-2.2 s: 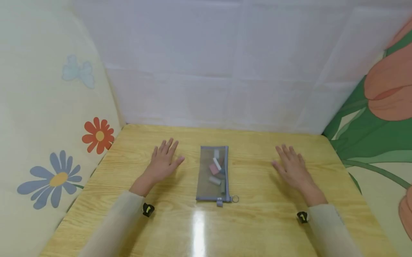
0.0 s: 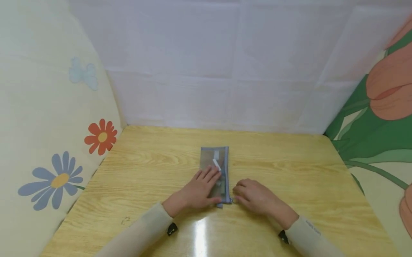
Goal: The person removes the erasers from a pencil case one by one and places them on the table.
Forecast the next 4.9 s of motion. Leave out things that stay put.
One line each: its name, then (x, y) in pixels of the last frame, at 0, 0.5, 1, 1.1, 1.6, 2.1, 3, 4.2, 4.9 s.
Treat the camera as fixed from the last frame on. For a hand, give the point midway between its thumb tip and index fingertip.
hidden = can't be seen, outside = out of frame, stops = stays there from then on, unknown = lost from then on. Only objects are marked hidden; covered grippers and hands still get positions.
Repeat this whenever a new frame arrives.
right hand: (227, 194) (225, 200) (224, 199) (224, 198) (224, 196) (224, 190) (225, 188) (223, 176) (223, 172)

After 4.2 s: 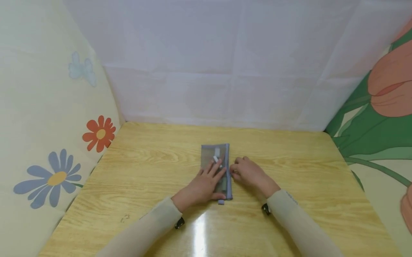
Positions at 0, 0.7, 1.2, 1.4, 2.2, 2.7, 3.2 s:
right hand: (224, 174) (223, 169) (223, 163) (222, 162) (224, 153) (224, 147) (223, 146)

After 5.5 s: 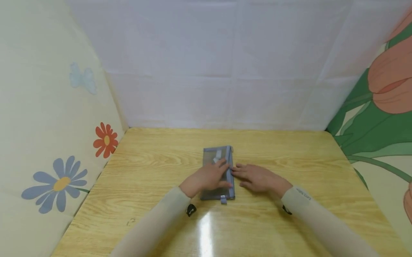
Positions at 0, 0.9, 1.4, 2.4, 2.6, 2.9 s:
left hand: (224, 174) (229, 162) (229, 168) (214, 161) (212, 160) (208, 161)

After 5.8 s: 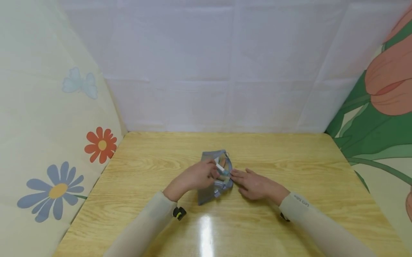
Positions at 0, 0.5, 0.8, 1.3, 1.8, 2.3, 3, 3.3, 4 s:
left hand: (208, 177) (205, 174) (205, 173) (208, 167) (205, 165) (205, 166) (205, 167) (207, 175) (203, 176)

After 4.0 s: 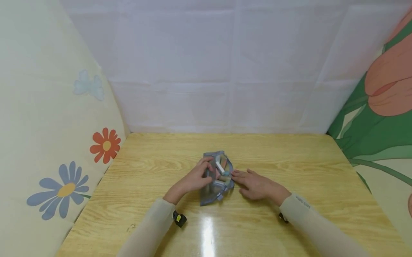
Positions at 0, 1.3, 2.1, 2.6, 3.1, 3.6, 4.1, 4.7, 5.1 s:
white stick eraser: (220, 168) (220, 168) (220, 168) (220, 168) (220, 167) (222, 167) (224, 165) (228, 164) (233, 164)
right hand: (228, 183) (222, 172) (217, 171) (215, 172) (214, 174) (218, 172) (222, 167) (227, 166) (231, 166)

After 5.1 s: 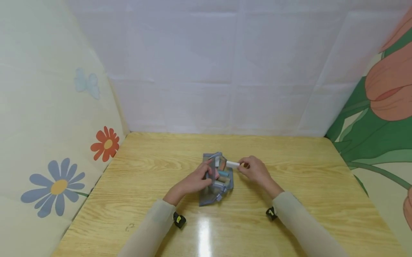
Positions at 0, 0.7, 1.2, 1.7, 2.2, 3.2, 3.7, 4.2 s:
white stick eraser: (233, 165) (239, 165) (247, 166) (252, 164) (253, 164) stops
right hand: (231, 166) (237, 166) (245, 167) (250, 166) (252, 165) stops

